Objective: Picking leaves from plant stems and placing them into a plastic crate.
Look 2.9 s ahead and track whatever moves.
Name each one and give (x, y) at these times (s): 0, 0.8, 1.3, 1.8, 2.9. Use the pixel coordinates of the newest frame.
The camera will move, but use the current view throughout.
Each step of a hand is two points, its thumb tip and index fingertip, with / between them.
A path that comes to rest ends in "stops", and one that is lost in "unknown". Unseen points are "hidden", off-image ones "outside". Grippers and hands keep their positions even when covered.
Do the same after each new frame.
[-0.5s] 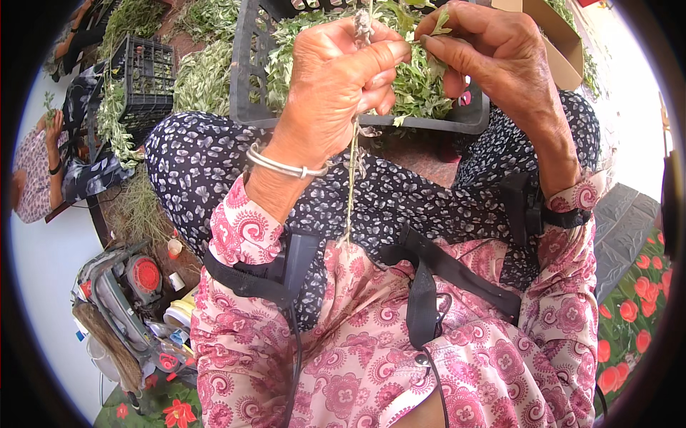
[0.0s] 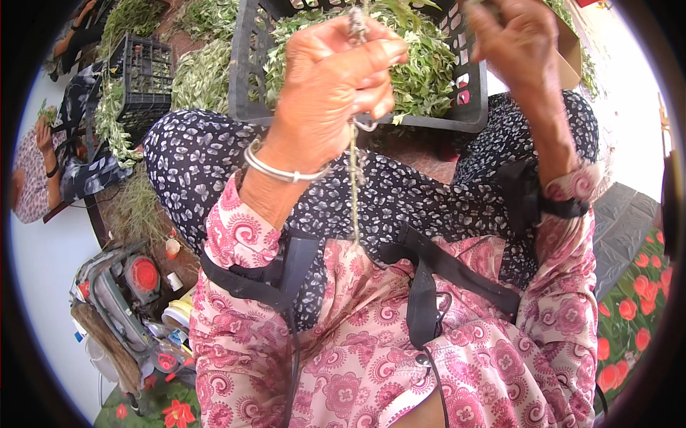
thin leafy plant stem: (354, 107) (384, 106) (381, 85) (371, 75) (362, 76)
small bunch of green leaves: (485, 15) (434, 19) (468, 13) outside hidden
left hand: (399, 37)/(406, 46) (425, 68)/(435, 71) (402, 50)/(411, 73) (390, 41)/(401, 64) (392, 47)/(390, 60)
right hand: (471, 4)/(473, 11) (439, 25)/(436, 21) outside/(470, 0) (457, 8)/(453, 5) (443, 21)/outside

